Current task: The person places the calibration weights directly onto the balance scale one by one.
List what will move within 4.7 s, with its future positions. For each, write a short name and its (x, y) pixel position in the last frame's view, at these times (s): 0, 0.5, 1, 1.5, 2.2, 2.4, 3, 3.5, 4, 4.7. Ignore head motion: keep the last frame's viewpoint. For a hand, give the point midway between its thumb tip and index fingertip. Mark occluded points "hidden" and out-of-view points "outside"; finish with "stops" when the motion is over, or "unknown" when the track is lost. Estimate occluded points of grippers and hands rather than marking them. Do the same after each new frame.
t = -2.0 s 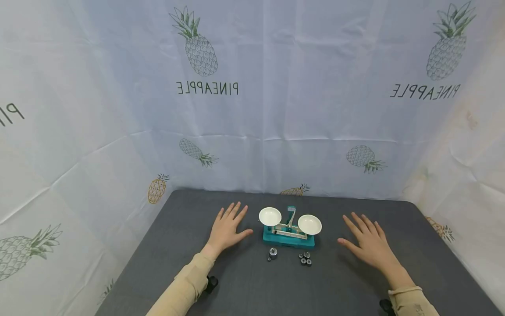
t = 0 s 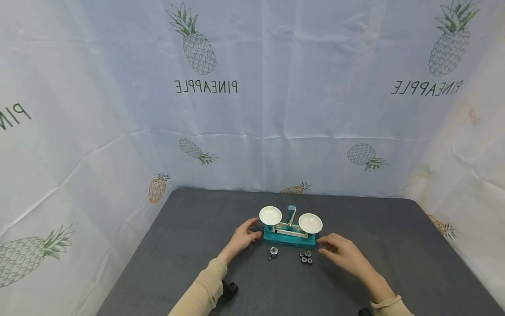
small silver calibration weight: (310, 261) (310, 261) (310, 261) (310, 261) (310, 261) (310, 261) (309, 263) (309, 263) (308, 257) (313, 239)
right hand: (319, 250) (316, 257) (314, 260) (312, 261) (312, 264) (312, 265) (310, 269) (310, 269) (310, 262) (314, 244)

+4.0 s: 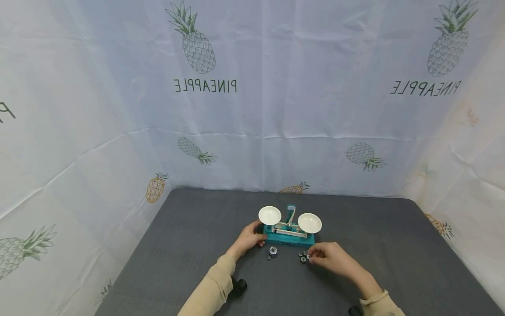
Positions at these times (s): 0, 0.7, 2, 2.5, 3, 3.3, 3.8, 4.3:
small silver calibration weight: (308, 256) (312, 239) (307, 220) stops
right hand: (309, 262) (313, 244) (308, 225) (307, 223) (308, 222) (310, 224) (309, 237) (308, 252)

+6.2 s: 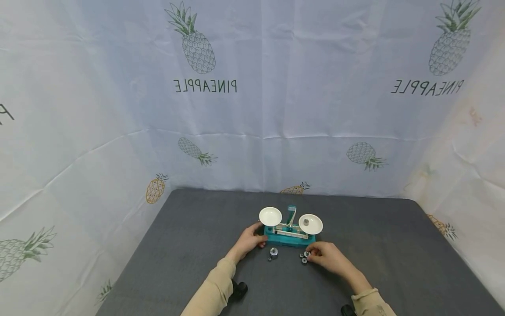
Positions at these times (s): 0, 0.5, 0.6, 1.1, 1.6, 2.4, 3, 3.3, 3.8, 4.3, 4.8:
medium silver calibration weight: (307, 254) (308, 252) (308, 251) (309, 241) (314, 222) stops
right hand: (308, 259) (309, 257) (310, 256) (310, 246) (314, 227) (313, 223) (313, 222) (314, 221) (313, 227) (309, 244) (307, 259)

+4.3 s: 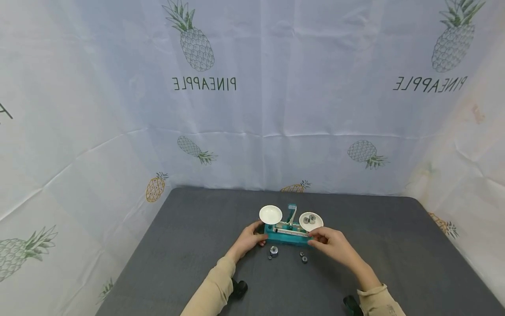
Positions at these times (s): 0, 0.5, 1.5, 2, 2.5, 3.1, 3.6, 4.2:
small silver calibration weight: (305, 259) (305, 259) (304, 259) (303, 260) (305, 250) (310, 230) (309, 225) (307, 224)
right hand: (309, 243) (307, 258) (304, 264) (304, 265) (306, 254) (311, 236) (310, 230) (308, 228)

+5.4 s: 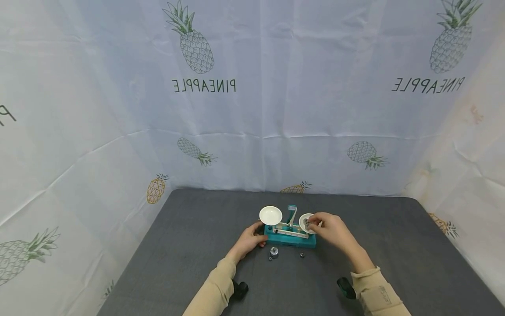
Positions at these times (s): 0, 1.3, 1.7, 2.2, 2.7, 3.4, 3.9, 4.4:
tiny silver calibration weight: (301, 255) (301, 255) (302, 254) (301, 255) (303, 252) (312, 229) (313, 223) (312, 224)
right hand: (310, 227) (301, 257) (302, 258) (302, 259) (304, 256) (313, 234) (314, 228) (313, 229)

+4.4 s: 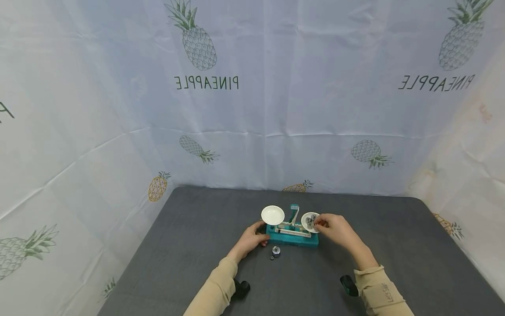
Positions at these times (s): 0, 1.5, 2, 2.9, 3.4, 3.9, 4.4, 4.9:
right hand: (316, 228) (325, 222) (326, 228) (317, 236) stops

